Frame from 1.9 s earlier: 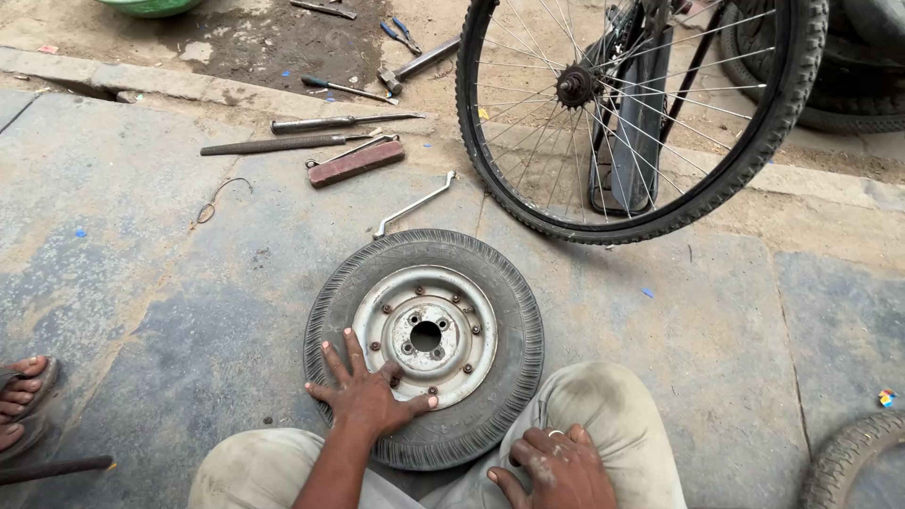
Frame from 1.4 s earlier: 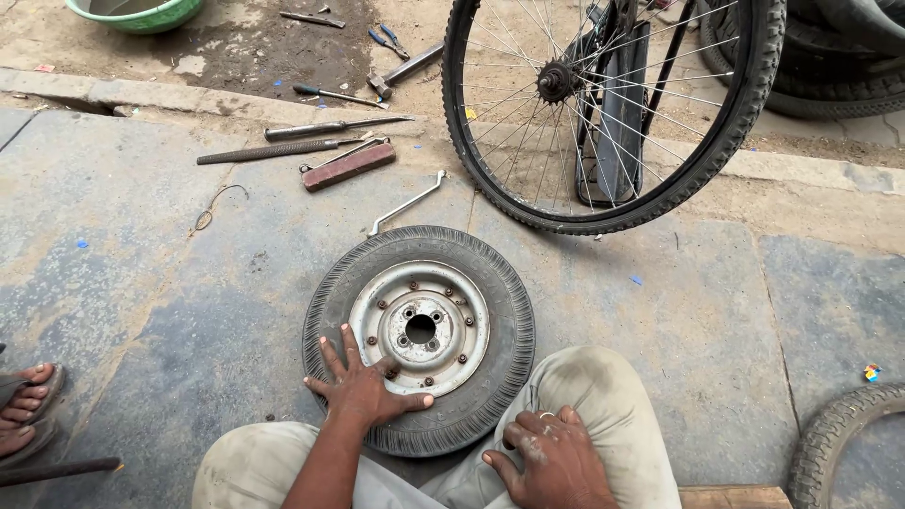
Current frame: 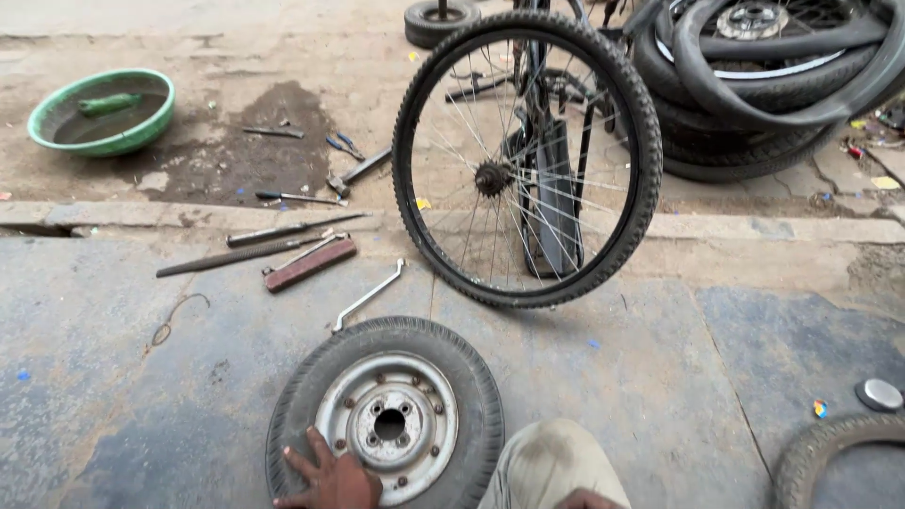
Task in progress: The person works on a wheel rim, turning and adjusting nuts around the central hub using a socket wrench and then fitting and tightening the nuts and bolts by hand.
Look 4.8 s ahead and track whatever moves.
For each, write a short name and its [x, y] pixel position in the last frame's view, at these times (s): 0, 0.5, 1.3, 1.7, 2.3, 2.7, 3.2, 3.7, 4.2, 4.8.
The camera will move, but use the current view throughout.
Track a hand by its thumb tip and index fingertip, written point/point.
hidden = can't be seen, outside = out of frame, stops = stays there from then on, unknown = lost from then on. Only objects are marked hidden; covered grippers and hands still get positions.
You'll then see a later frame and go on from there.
left hand: [364, 465]/[355, 464] [365, 484]/[356, 482] [362, 475]/[361, 472] [362, 480]/[356, 453] [368, 474]/[362, 454] [389, 488]/[405, 479] [385, 487]/[398, 468] [399, 498]/[407, 480] [430, 462]/[435, 452] [412, 477]/[424, 469]
right hand: [554, 486]/[555, 491] [576, 500]/outside [576, 487]/[570, 501] [576, 483]/[567, 493] [575, 482]/[567, 493] [574, 476]/[563, 485] stops

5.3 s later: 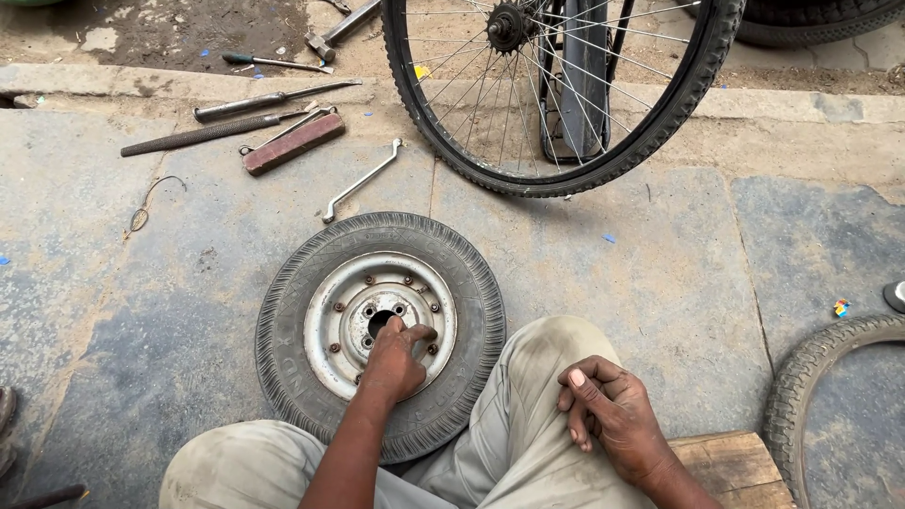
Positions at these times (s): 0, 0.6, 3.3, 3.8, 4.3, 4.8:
L-shaped metal socket wrench: hidden hidden outside [408, 290] [472, 247] [460, 229]
left hand: [417, 357]/[432, 339] [421, 332]/[420, 306] outside [299, 426]/[250, 409] [326, 377]/[305, 368] [328, 369]/[309, 360]
right hand: [576, 373]/[563, 384] [575, 372]/[562, 384] [535, 357]/[533, 354] [384, 260]/[378, 288] [448, 214]/[452, 245] [460, 161]/[457, 190]

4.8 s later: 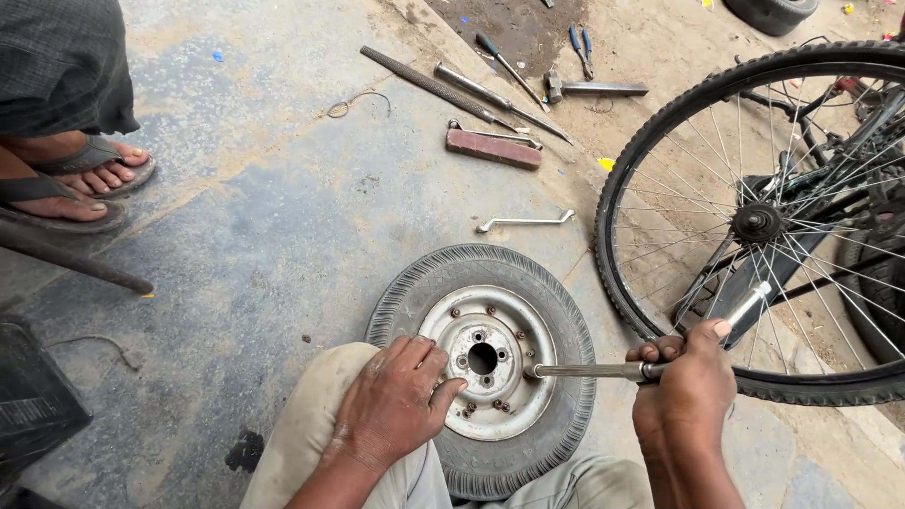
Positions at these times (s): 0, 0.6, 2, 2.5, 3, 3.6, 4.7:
L-shaped metal socket wrench: [665, 368] [654, 343] [543, 289] hidden hidden [626, 398] [653, 356]
left hand: [459, 385]/[443, 361] [458, 385]/[444, 361] [450, 336]/[440, 311] unknown
right hand: [718, 320]/[690, 337] [667, 298]/[660, 312] [605, 300]/[568, 316] unknown

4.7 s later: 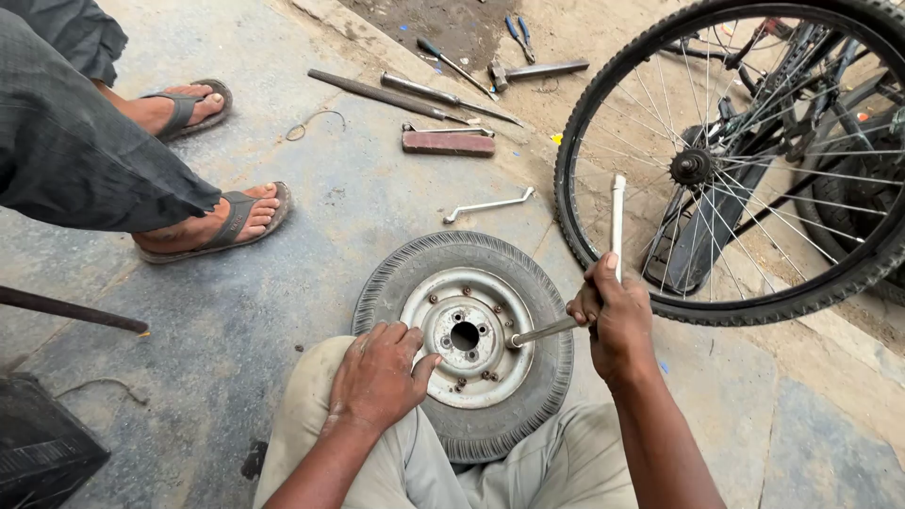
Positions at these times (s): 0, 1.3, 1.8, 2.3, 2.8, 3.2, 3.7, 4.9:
L-shaped metal socket wrench: [608, 290] [518, 229] [552, 296] [551, 226] [574, 277] [581, 217] [569, 242] [516, 242]
right hand: [613, 253]/[590, 280] [494, 282]/[539, 227] [517, 277]/[566, 243] [561, 231]/[543, 235] [576, 261]/[567, 230] [591, 199]/[568, 226] [605, 207]/[577, 227] [484, 267]/[522, 204]

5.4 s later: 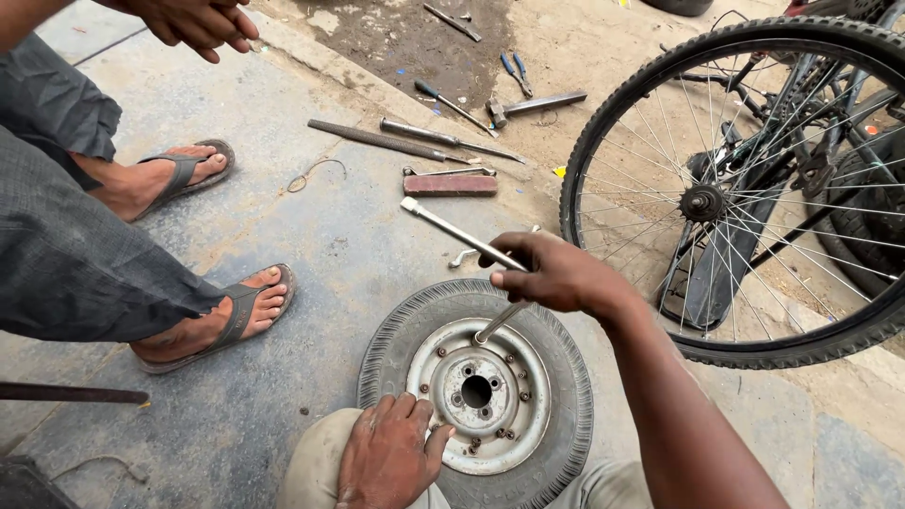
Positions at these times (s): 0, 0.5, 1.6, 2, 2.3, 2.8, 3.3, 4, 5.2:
L-shaped metal socket wrench: [506, 262] [510, 317] [552, 263] [559, 299] [558, 307] [543, 297] [525, 297] [444, 324] [455, 260]
right hand: [504, 268]/[498, 266] [471, 325]/[514, 271] [551, 235]/[536, 252] [593, 256]/[581, 269] [600, 263]/[594, 270] [590, 264]/[570, 274] [554, 253]/[538, 271] [410, 330]/[444, 312] [463, 275]/[455, 263]

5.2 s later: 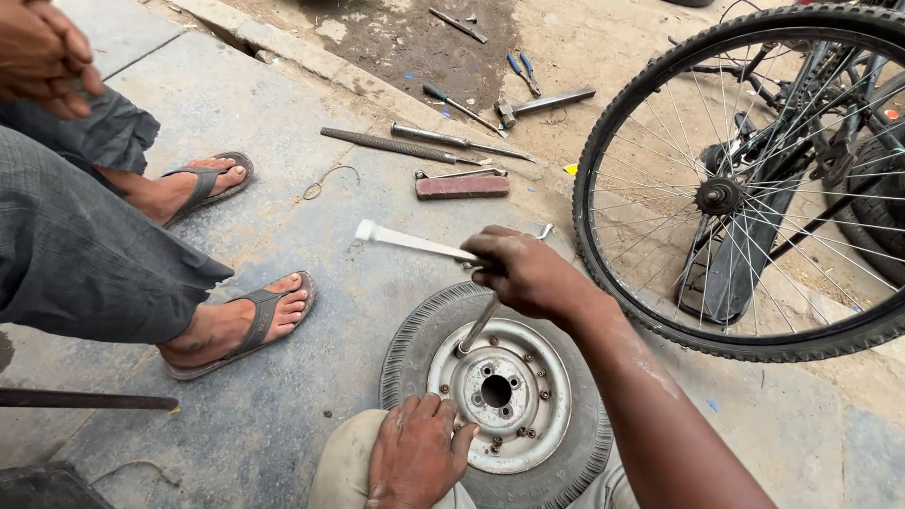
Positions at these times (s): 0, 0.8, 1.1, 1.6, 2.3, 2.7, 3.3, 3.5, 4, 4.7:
L-shaped metal socket wrench: [472, 259] [523, 293] [475, 257] [537, 299] [513, 324] [441, 327] [462, 417] [501, 356] [443, 385] [517, 392]
left hand: [472, 430]/[450, 417] [472, 434]/[452, 412] [471, 432]/[451, 415] [458, 415]/[450, 402] [448, 416]/[447, 401] [442, 424]/[448, 401] [446, 424]/[444, 402] [445, 422]/[445, 402] [444, 425]/[445, 399] [442, 425]/[446, 389]
right hand: [481, 273]/[473, 261] [531, 261]/[499, 307] [483, 242]/[484, 301] [548, 276]/[525, 317] [515, 291]/[499, 315] [432, 346]/[432, 345] [417, 448]/[443, 358] [523, 348]/[470, 350] [454, 350]/[431, 343] [503, 343]/[454, 365]

